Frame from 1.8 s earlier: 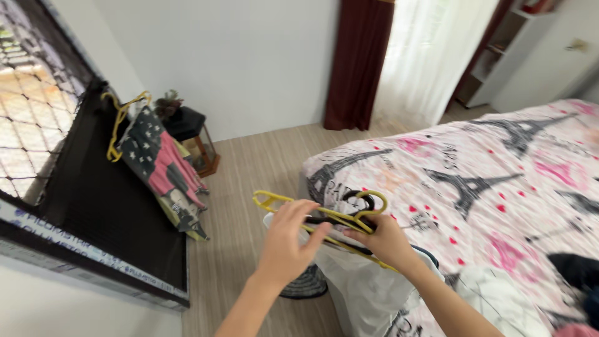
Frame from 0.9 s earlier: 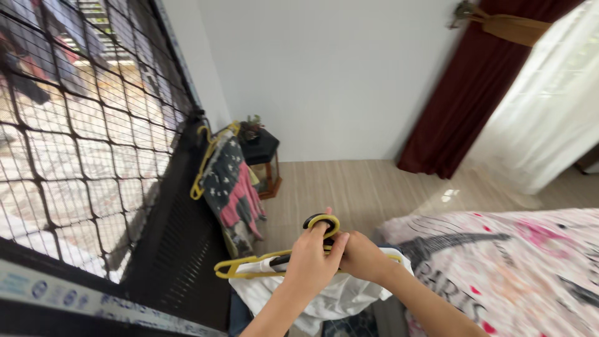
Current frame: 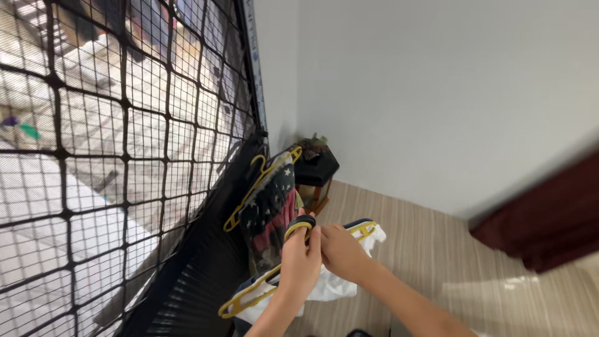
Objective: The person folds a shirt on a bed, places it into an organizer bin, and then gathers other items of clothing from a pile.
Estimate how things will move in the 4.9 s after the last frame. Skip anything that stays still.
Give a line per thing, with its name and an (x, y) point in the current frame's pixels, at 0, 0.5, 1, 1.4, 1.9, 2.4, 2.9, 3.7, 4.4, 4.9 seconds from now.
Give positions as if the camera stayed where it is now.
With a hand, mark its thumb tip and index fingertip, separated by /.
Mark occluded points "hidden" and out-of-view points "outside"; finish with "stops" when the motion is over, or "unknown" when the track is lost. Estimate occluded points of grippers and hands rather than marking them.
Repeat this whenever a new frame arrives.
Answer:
bunch of yellow and black hangers with white shirt: (316, 276) (311, 229) (303, 216) (299, 220) (292, 220) (304, 192) (304, 192) hidden hidden hidden
left hand: (317, 228)/(313, 217) (289, 219)/(280, 204) (275, 241)/(274, 227) (275, 257)/(274, 243) (270, 268)/(269, 253) (250, 293)/(248, 277) outside outside unknown
right hand: (315, 251)/(309, 238) (305, 207)/(301, 194) (295, 192)/(288, 178) (299, 197)/(289, 183) (297, 195)/(292, 173) (276, 225)/(269, 199) outside/(181, 324) outside unknown

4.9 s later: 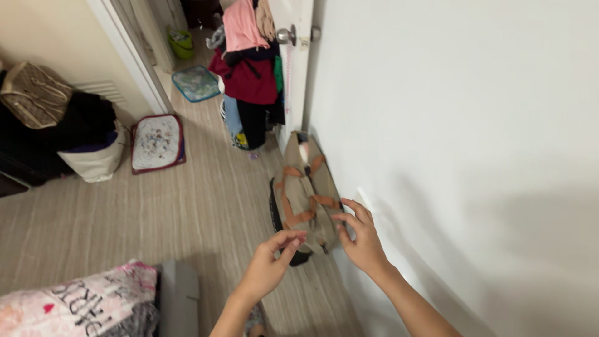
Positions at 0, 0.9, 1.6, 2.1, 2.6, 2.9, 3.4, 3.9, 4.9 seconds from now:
bundle of pink, beige, black and maroon clothes: (248, 45) (248, 45) (248, 45) (248, 45) (248, 45) (248, 45) (241, 44) (231, 38) (213, 34)
left hand: (297, 243)/(305, 235) (230, 136)/(239, 134) (238, 61)/(245, 61) (217, 33)/(224, 33) (195, 20)/(203, 22) (202, 25)/(209, 27) (224, 23)/(219, 14) (224, 24)/(215, 14) (200, 28)/(207, 33)
right hand: (340, 227)/(334, 218) (274, 132)/(270, 127) (276, 60)/(272, 55) (258, 32)/(256, 26) (242, 31)/(247, 27) (240, 35)/(255, 28) (238, 39)/(263, 23) (217, 33)/(237, 29) (189, 17)/(205, 11)

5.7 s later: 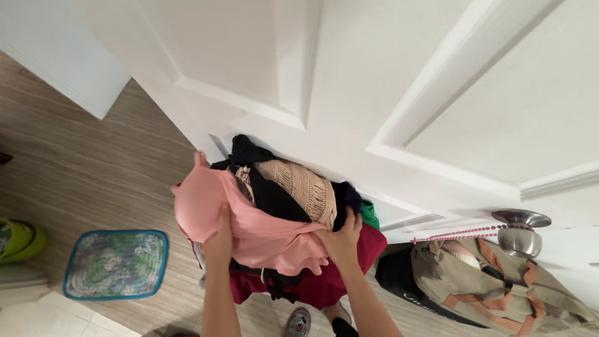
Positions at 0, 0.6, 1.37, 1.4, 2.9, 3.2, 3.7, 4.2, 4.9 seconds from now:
bundle of pink, beige, black and maroon clothes: (267, 215) (275, 215) (279, 210) (279, 210) (279, 212) (301, 190) (387, 171) (530, 182) outside
left hand: (231, 209)/(204, 214) (236, 211)/(213, 211) (231, 209)/(210, 213) (231, 211)/(210, 213) (242, 230)/(257, 224) (267, 214)/(270, 205) (343, 188)/(342, 174) (458, 186)/(457, 176) outside
right hand: (314, 228)/(348, 207) (328, 221)/(368, 211) (330, 213)/(363, 206) (330, 213)/(362, 206) (334, 231)/(323, 222) (368, 221)/(352, 212) (461, 231)/(440, 217) (585, 290)/(553, 259) outside

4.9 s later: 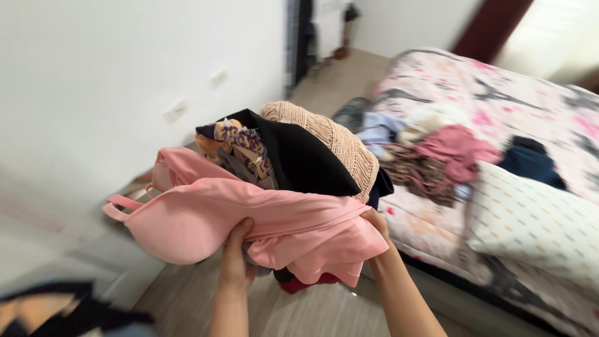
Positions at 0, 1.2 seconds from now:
bundle of pink, beige, black and maroon clothes: (270, 195) (459, 136)
left hand: (246, 221)/(252, 207) (436, 131)/(440, 137)
right hand: (360, 206)/(341, 198) (519, 203)/(504, 188)

